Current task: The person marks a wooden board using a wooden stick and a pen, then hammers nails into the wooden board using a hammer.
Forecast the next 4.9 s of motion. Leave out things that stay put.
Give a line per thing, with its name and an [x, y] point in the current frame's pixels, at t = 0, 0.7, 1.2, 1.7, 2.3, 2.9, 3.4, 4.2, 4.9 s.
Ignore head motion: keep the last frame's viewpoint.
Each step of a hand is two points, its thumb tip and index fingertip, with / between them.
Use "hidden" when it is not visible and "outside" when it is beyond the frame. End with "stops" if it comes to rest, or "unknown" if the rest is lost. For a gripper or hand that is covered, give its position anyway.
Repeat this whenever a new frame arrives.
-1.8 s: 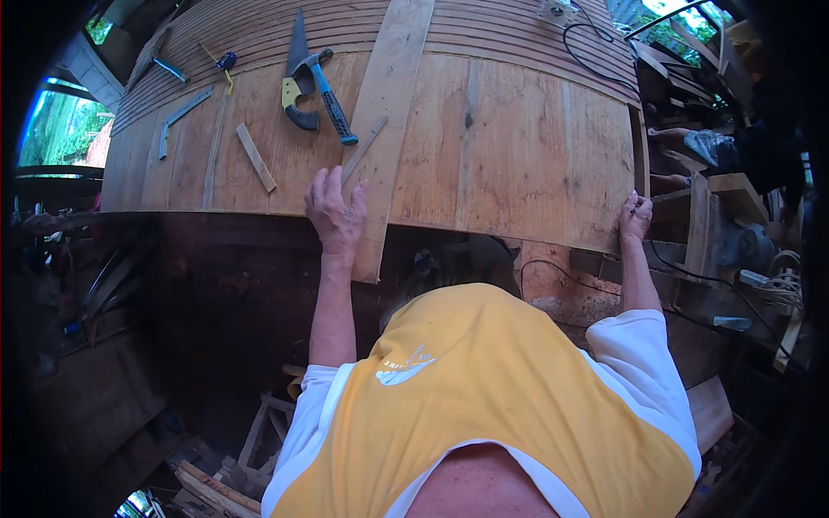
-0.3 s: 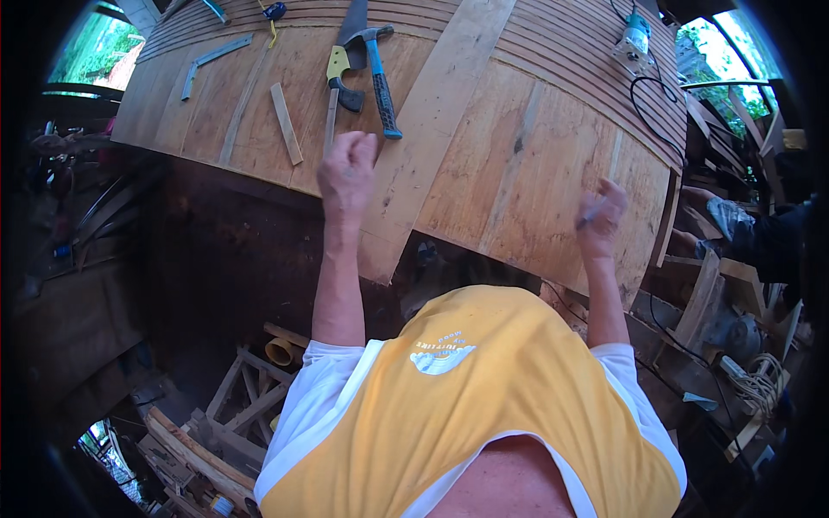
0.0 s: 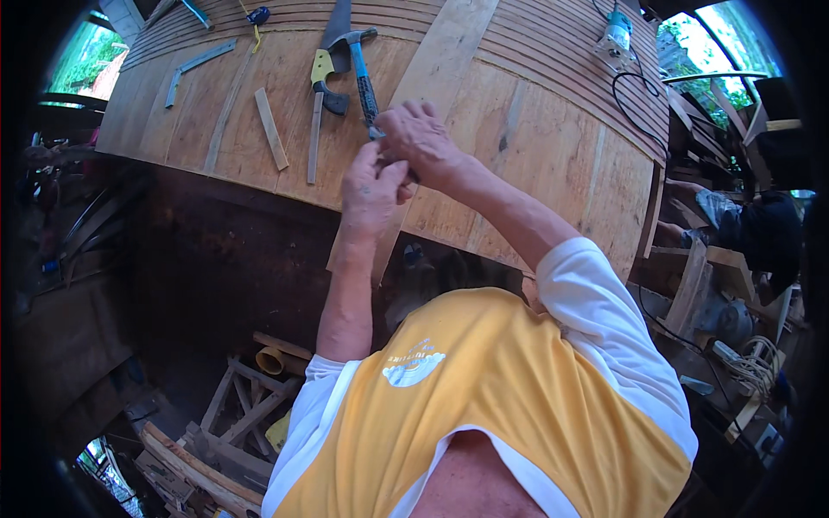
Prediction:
claw hammer with blue and black handle: [363, 80] [361, 60] [352, 72] [571, 197] [603, 213] stops
thin wooden stick: [315, 137] [310, 119] [283, 123] [288, 120] [291, 120] [464, 119] [548, 95] [537, 87] [549, 98]
pen: [517, 186] [318, 143] [303, 127] [314, 131] stops
long plywood board: [430, 84] [430, 84] [430, 84] [430, 84] [430, 84] [430, 84] [429, 98] [457, 112] [473, 99]
left hand: [408, 162]/[401, 145] [327, 144]/[322, 134] [312, 137]/[297, 128] [300, 133]/[294, 127] [291, 129]/[285, 123] [433, 129]/[436, 126] [432, 129]/[403, 80] [464, 149]/[445, 102] [491, 130]/[490, 90]
right hand: [391, 153]/[385, 127] [352, 112]/[349, 72] [335, 86]/[356, 68] [566, 224]/[576, 197] [599, 241]/[608, 237] [510, 168]/[518, 134] [561, 111]/[565, 112] [550, 104]/[554, 100] [561, 115]/[565, 112]

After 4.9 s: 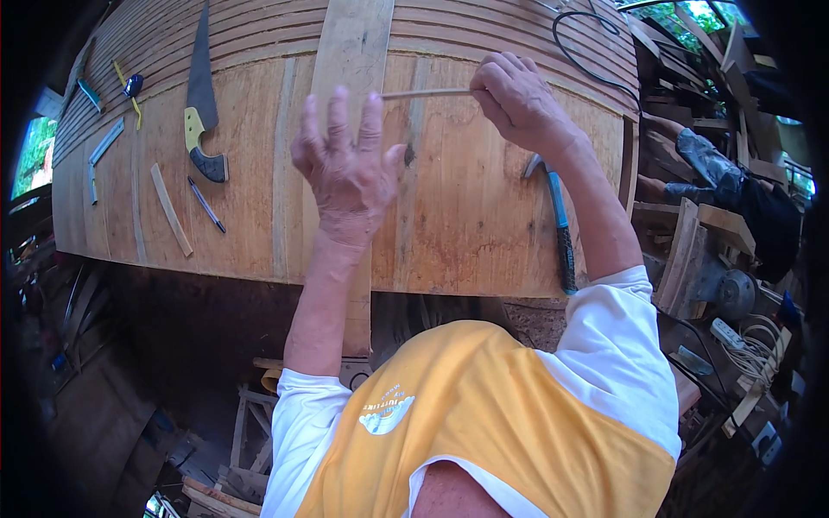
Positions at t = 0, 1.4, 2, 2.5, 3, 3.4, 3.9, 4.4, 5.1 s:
thin wooden stick: [438, 92] [451, 70] [438, 63] stops
long plywood board: [347, 117] [368, 126] [366, 120] [362, 128] stops
left hand: [384, 144]/[363, 99] [395, 159]/[363, 117] [391, 161]/[353, 122] [395, 180]/[348, 134] [390, 178]/[348, 136] [388, 176]/[347, 137] [389, 176]/[349, 137] [387, 178]/[348, 139] [385, 182]/[352, 142]
right hand: [478, 94]/[482, 89] [475, 81]/[472, 74] [466, 71]/[460, 65] stops

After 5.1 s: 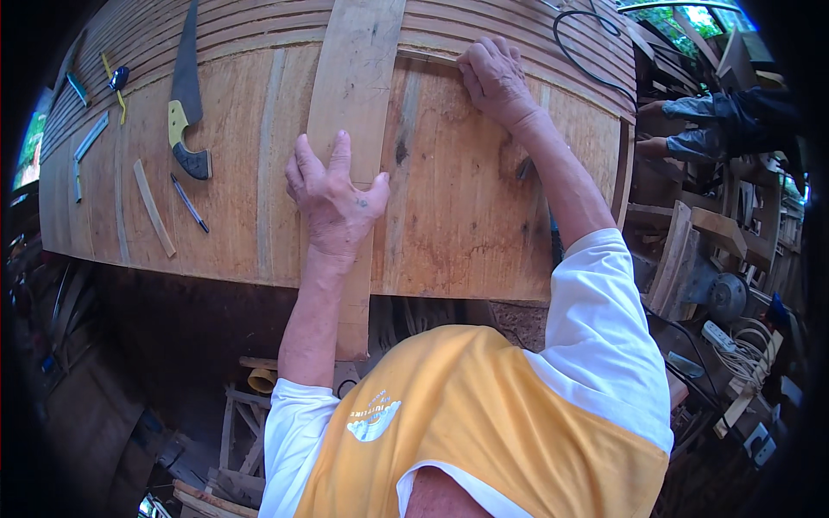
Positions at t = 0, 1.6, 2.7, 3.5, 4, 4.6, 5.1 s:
thin wooden stick: [435, 56] [432, 171] [409, 252] [408, 251] [455, 81] [435, 55] [435, 54]
long plywood board: [351, 123] [347, 151] [340, 206] [338, 186] [346, 146] [349, 124] [351, 122]
left hand: [375, 179]/[341, 136] [365, 160]/[332, 115] [338, 291]/[299, 264] [336, 287]/[295, 261] [347, 294]/[312, 251] [377, 191]/[329, 135] [378, 189]/[331, 134]
right hand: [463, 66]/[463, 60] [470, 169]/[468, 164] [445, 243]/[444, 237] [443, 244]/[444, 240] [480, 86]/[482, 82] [462, 64]/[463, 58] [464, 62]/[462, 56]

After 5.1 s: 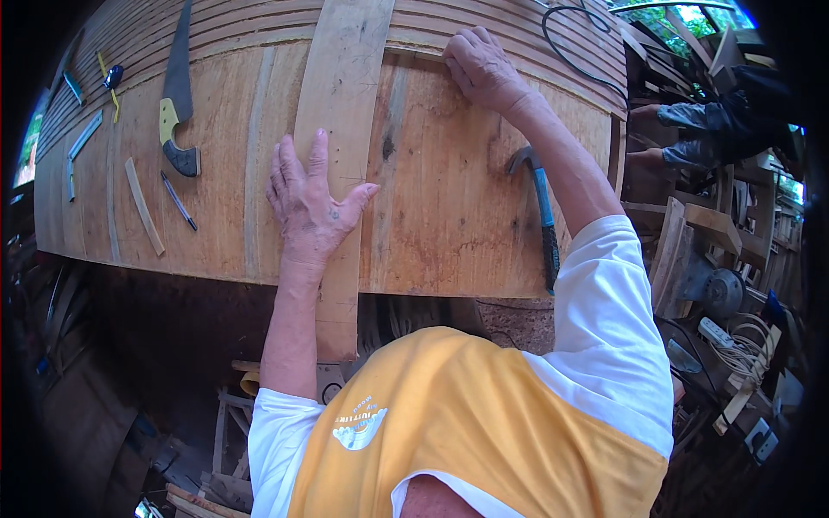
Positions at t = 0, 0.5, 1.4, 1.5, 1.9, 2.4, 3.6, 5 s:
claw hammer with blue and black handle: [545, 214] [545, 214] [469, 162] [445, 149] [418, 119] [410, 102] [423, 256] [310, 325]
thin wooden stick: [424, 52] [477, 60] [480, 72] stops
long plywood board: [338, 119] [338, 120] [329, 135] stops
left hand: [366, 187]/[319, 132] [372, 182]/[324, 130] [376, 166]/[325, 117] [380, 165]/[329, 115] [379, 166]/[329, 116] [375, 166]/[326, 116] [289, 285]/[268, 266] [315, 284]/[301, 269]
right hand: [453, 60]/[451, 54] [496, 65]/[507, 53] [463, 222]/[464, 228] [439, 197]/[441, 206] [424, 155]/[442, 165] [417, 141]/[433, 154] [439, 316]/[444, 321] [257, 402]/[274, 396]

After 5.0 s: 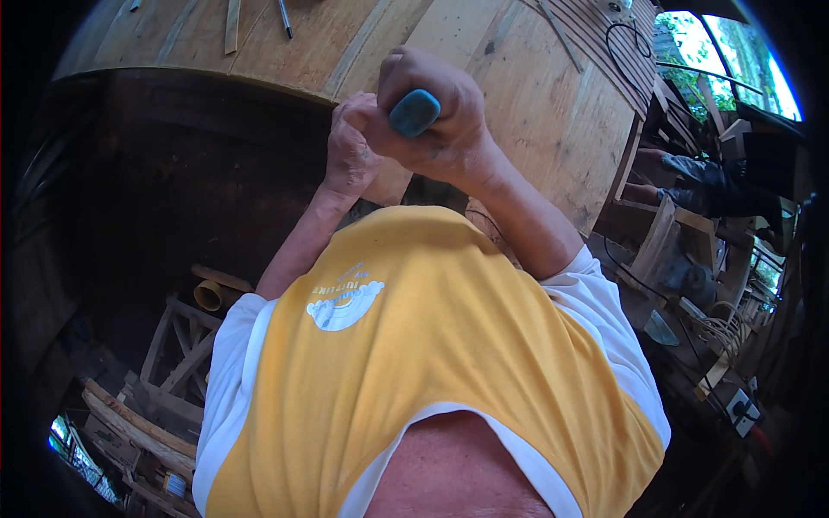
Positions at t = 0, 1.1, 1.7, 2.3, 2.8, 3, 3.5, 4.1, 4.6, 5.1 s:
claw hammer with blue and black handle: [414, 113] [460, 63] [456, 112] [471, 87] [453, 125] [487, 87] [457, 129] [422, 69] outside outside
left hand: [382, 128]/[378, 108] [384, 131]/[383, 123] [386, 128]/[387, 116] [382, 130]/[386, 112] [378, 128]/[387, 110] [380, 125]/[387, 108] [391, 133]/[393, 122] [385, 123]/[382, 96] [382, 128]/[385, 105] [379, 137]/[379, 114]
right hand: [349, 130]/[392, 117] outside/[480, 22] [387, 97]/[423, 109] [500, 29]/[514, 57] [420, 149]/[463, 145] [564, 32]/[562, 56] [415, 145]/[453, 125] [384, 64]/[404, 67] outside unknown

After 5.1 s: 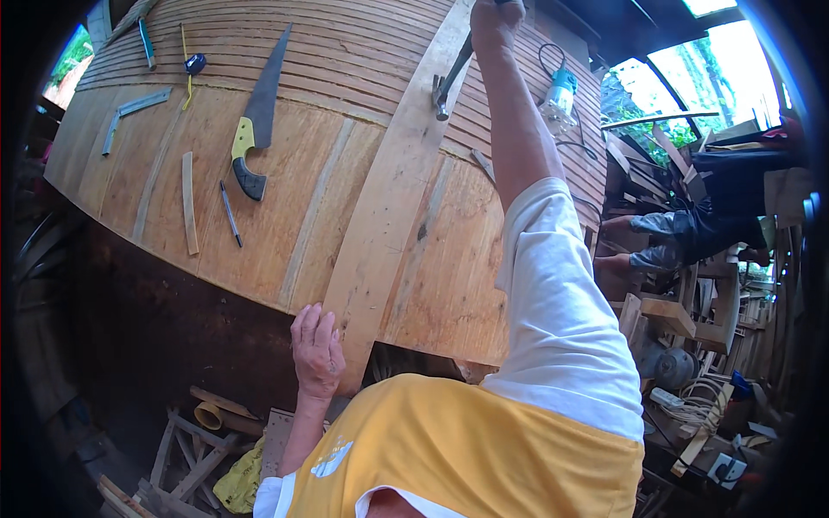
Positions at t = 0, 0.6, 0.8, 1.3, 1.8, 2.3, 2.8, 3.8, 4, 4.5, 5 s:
claw hammer with blue and black handle: [462, 58] [485, 114] [473, 234] [454, 348] [519, 311] [477, 368] [459, 337] [409, 326] [408, 323] [412, 314] [483, 312]
left hand: [333, 334]/[328, 315] [336, 333]/[332, 314] [336, 323]/[335, 301] [378, 334]/[382, 329] [341, 301]/[343, 298] [346, 303]/[348, 300] [347, 304]/[351, 300] [348, 304]/[353, 303] [346, 304]/[353, 302] [328, 294]/[340, 275] [317, 313]/[311, 302]
right hand: outside [533, 71]/[533, 88] [571, 197]/[557, 206] [545, 353]/[529, 350] [605, 294]/[586, 300] [487, 408]/[478, 416] [438, 393]/[442, 389] [423, 384]/[434, 383] [426, 378]/[436, 380] [425, 375]/[436, 379] [479, 356]/[480, 362]

